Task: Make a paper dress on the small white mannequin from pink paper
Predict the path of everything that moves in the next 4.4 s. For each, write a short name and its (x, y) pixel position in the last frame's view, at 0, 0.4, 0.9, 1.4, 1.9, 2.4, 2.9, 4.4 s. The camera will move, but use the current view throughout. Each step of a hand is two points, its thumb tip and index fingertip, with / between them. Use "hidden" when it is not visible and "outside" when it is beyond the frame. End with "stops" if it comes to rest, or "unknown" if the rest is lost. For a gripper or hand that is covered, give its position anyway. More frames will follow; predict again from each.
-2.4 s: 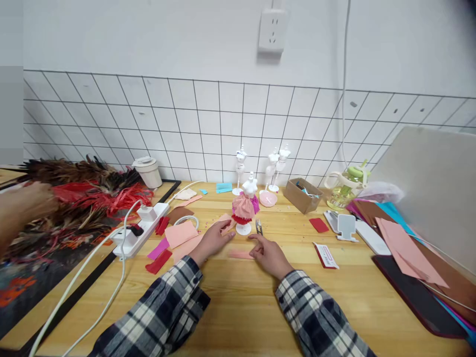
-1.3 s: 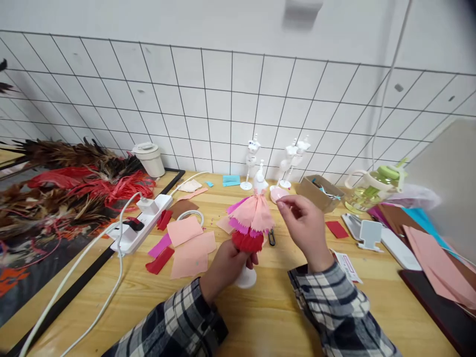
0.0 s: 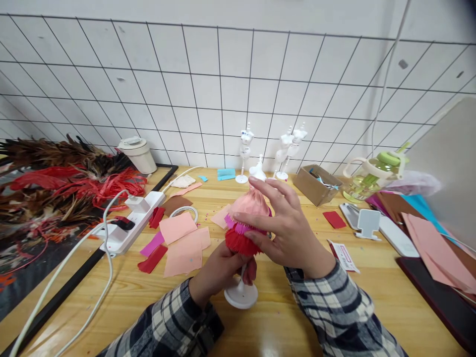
small white mannequin with pink and red paper skirt: (250, 209) (223, 207) (223, 210) (225, 209) (227, 208) (218, 201) (230, 203) (238, 203)
folded pink paper strip: (261, 236) (261, 236) (261, 236) (261, 236) hidden hidden hidden (248, 251)
left hand: (253, 250)/(251, 273) (236, 240)/(243, 247) (229, 237)/(235, 245) (227, 236)/(231, 244) (230, 235)/(235, 243) (232, 231)/(234, 242) (238, 236)/(241, 246) (234, 233)/(228, 235)
right hand: (249, 230)/(237, 220) (267, 199)/(263, 209) (244, 211)/(249, 221) (249, 209)/(254, 217) (253, 208)/(256, 220) (235, 229)/(222, 238) (239, 231)/(228, 215) (256, 255)/(253, 255)

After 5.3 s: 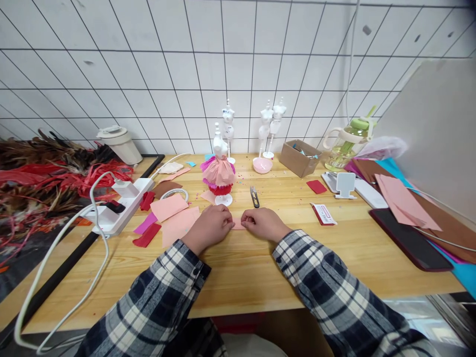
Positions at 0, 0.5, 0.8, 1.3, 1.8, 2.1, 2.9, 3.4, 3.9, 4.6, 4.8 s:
folded pink paper strip: (238, 224) (241, 224) (241, 221) (237, 222) (239, 224) (239, 223) (237, 216) (229, 209) (226, 210) (232, 210) (236, 208)
left hand: (232, 223)/(232, 224) (238, 229)/(239, 225) (235, 222)/(236, 225) (234, 223)/(234, 225) (233, 222)/(232, 225) (235, 222)/(234, 221) (235, 217)/(238, 219) (243, 210)/(250, 215) (239, 208)/(242, 213) (243, 212)/(245, 218) (245, 213)/(244, 219)
right hand: (245, 224)/(244, 225) (245, 221)/(244, 223) (247, 217)/(246, 217) (246, 224)/(245, 222) (244, 226)/(243, 226) (246, 223)/(243, 221) (244, 220)/(242, 216) (249, 211)/(248, 214) (242, 212)/(244, 213) stops

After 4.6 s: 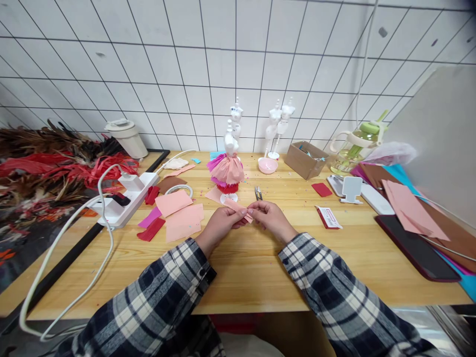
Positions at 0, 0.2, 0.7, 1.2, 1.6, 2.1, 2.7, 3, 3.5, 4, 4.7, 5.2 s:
folded pink paper strip: (238, 208) (242, 207) (253, 222) (246, 209) (233, 202) (231, 202) (234, 203) (233, 202) (238, 204) (238, 205) (231, 202) (228, 201)
small black thread snips: (258, 193) (258, 193) (258, 193) (257, 194) (261, 208) (262, 202) (292, 202) (282, 203) (265, 207) (265, 208) (270, 208) (251, 215)
left hand: (248, 211)/(249, 217) (250, 212)/(248, 218) (254, 232)/(250, 237) (255, 219)/(254, 223) (244, 210)/(244, 212) (240, 208)/(241, 209) (245, 209)/(245, 214) (246, 208)/(245, 214) (249, 212)/(248, 217) (251, 216)/(250, 217) (244, 210)/(243, 212) (240, 206)/(239, 210)
right hand: (247, 212)/(248, 212) (248, 210)/(250, 212) (249, 209)/(249, 213) (258, 205)/(257, 205) (266, 216)/(260, 207) (265, 207)/(261, 206) (309, 189)/(294, 184) (304, 181)/(294, 178) (247, 213)/(253, 212) (247, 216)/(252, 213) (256, 211)/(258, 202) (250, 209)/(250, 222)

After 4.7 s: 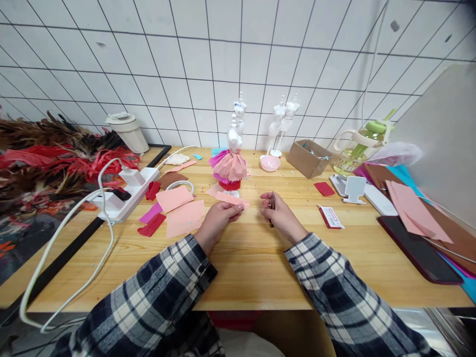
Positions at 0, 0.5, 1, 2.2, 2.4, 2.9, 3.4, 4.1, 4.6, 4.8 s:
small black thread snips: (272, 206) (254, 212) (248, 212) (246, 215) (251, 217) stops
left hand: (247, 207)/(245, 210) (242, 203)/(241, 207) (240, 200)/(237, 204) (244, 206)/(241, 209) stops
right hand: (258, 209)/(260, 200) (252, 206)/(251, 220) (246, 213)/(248, 223) (248, 213)/(250, 228) (252, 209)/(253, 227) (249, 212)/(255, 227) (248, 213)/(256, 227) (249, 210)/(254, 225) stops

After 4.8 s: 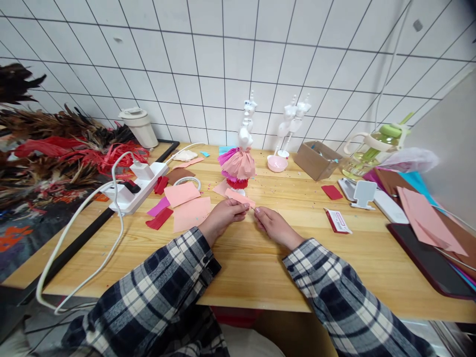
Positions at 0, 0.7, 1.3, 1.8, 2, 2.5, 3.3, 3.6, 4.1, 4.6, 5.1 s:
small black thread snips: (257, 214) (259, 216) (258, 217) (257, 216) (258, 214) (267, 210) (259, 210) stops
right hand: (254, 208)/(258, 222) (256, 210)/(263, 225) (255, 211)/(263, 227) (255, 213)/(265, 227) (256, 209)/(263, 225) (254, 214)/(256, 211) (262, 203)/(260, 222) (257, 207)/(256, 223) stops

